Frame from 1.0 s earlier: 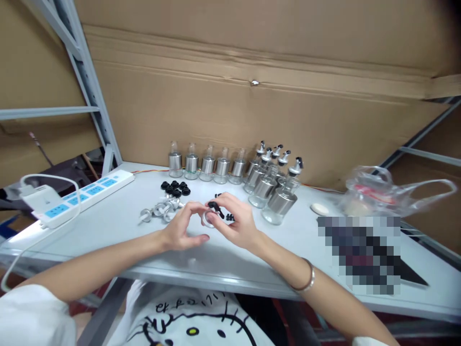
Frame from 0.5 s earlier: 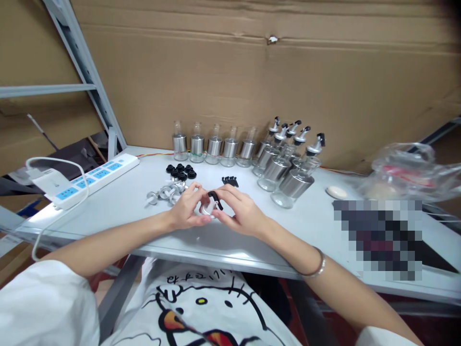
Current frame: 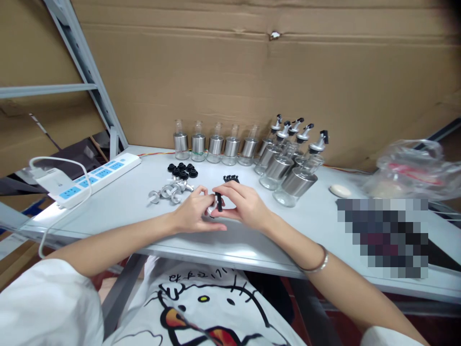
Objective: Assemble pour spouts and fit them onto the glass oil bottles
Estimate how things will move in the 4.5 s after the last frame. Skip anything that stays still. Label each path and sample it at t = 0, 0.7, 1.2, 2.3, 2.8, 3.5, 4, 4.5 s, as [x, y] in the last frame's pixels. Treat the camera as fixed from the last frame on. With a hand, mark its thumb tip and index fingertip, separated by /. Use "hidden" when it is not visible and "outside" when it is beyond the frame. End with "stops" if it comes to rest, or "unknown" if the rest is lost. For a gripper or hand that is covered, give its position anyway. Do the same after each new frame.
silver pour spout: [212, 208] [218, 219] [218, 220] [219, 227] [219, 229] stops
black spout flip cap: [219, 201] [221, 206] [223, 208] hidden hidden hidden hidden [251, 182]
left hand: [224, 228]/[216, 214] [226, 224]/[215, 224] [226, 229]/[224, 225] [224, 239]/[219, 240] [226, 242]/[215, 237] [223, 242]/[212, 236] [223, 243]/[212, 238] [220, 240]/[217, 232]
right hand: [211, 217]/[210, 194] [211, 214]/[220, 204] [212, 215]/[227, 207] [213, 220]/[226, 213] [214, 219]/[226, 215] [215, 219]/[224, 214] [216, 219]/[223, 215] [263, 167]/[250, 185]

